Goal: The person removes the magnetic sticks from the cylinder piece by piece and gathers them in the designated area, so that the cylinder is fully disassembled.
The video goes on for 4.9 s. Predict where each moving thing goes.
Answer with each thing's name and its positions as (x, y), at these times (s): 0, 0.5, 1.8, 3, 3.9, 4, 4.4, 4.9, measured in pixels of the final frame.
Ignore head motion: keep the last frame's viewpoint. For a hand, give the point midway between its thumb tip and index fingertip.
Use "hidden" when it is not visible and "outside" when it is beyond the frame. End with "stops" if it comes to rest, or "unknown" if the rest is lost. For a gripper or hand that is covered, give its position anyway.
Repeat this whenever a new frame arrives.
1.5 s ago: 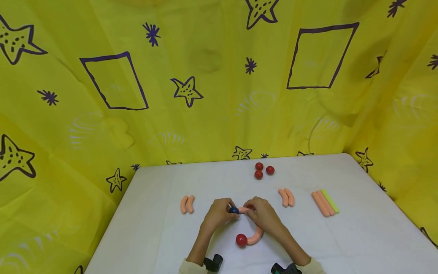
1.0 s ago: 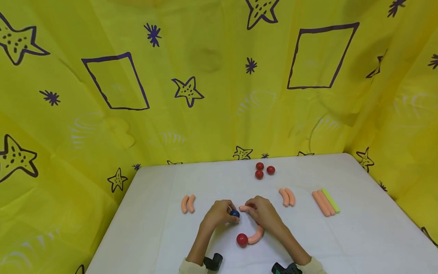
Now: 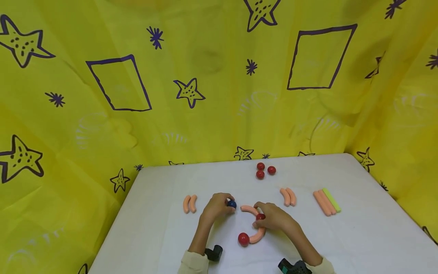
blue magnetic ball: (232, 204) (240, 185) (251, 171) stops
curved peach magnetic stick: (250, 209) (251, 209) (251, 210) (248, 208) (240, 210) stops
red magnetic ball: (244, 239) (244, 239) (244, 239) (246, 239) (266, 231) stops
red magnetic ball: (261, 218) (261, 217) (261, 218) (259, 215) (250, 207) stops
left hand: (238, 206) (244, 189) (252, 174) (256, 200) (242, 217) stops
right hand: (258, 219) (257, 219) (257, 218) (260, 219) (252, 207) stops

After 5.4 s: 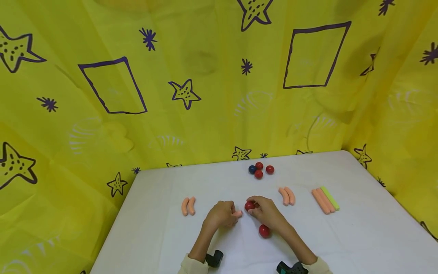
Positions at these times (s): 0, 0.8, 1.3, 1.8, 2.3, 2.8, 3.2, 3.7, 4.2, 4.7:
curved peach magnetic stick: (237, 214) (185, 195) (175, 205) (177, 207) stops
red magnetic ball: (265, 231) (265, 231) (265, 231) (265, 231) (265, 231) (265, 231) (265, 231) (265, 231) (260, 229) (243, 218)
red magnetic ball: (250, 206) (250, 206) (249, 206) (249, 207) (249, 206) (249, 207) (249, 207) (249, 207) (251, 204) (257, 200)
left hand: (240, 217) (189, 197) (177, 206) (179, 203) (181, 203) (182, 202) (181, 202) (180, 202) (184, 194) (217, 200)
right hand: (251, 207) (251, 207) (251, 207) (251, 207) (253, 206) (256, 208) (257, 209) (258, 211) (260, 207) (263, 199)

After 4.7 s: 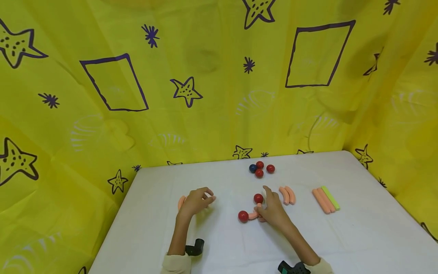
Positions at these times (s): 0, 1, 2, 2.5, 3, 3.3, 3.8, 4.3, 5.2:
red magnetic ball: (244, 217) (242, 214) (239, 214) (233, 211) (233, 209) (233, 202) (237, 184) (241, 173) (242, 171)
left hand: (217, 198) (246, 216) (243, 216) (238, 214) (238, 212) (238, 204) (243, 187) (245, 177) (246, 175)
right hand: (263, 198) (251, 216) (250, 217) (249, 217) (248, 211) (258, 193) (262, 197) stops

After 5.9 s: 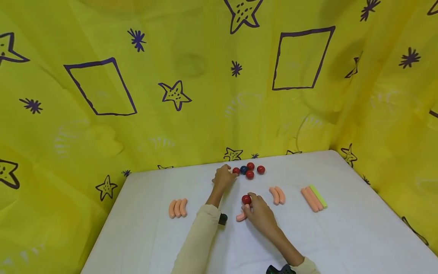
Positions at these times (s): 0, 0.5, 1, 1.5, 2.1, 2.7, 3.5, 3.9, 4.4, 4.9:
red magnetic ball: (246, 199) (242, 200) (236, 203) (235, 207) (237, 207) (236, 208) (231, 195) (230, 187) (228, 178) (229, 174)
curved peach magnetic stick: (243, 215) (243, 213) (244, 209) (244, 209) (245, 209) (246, 209) (249, 212) (252, 209) (252, 206) (253, 204)
left hand: (237, 172) (245, 189) (240, 198) (239, 209) (240, 210) (241, 211) (235, 197) (234, 189) (232, 180) (233, 175)

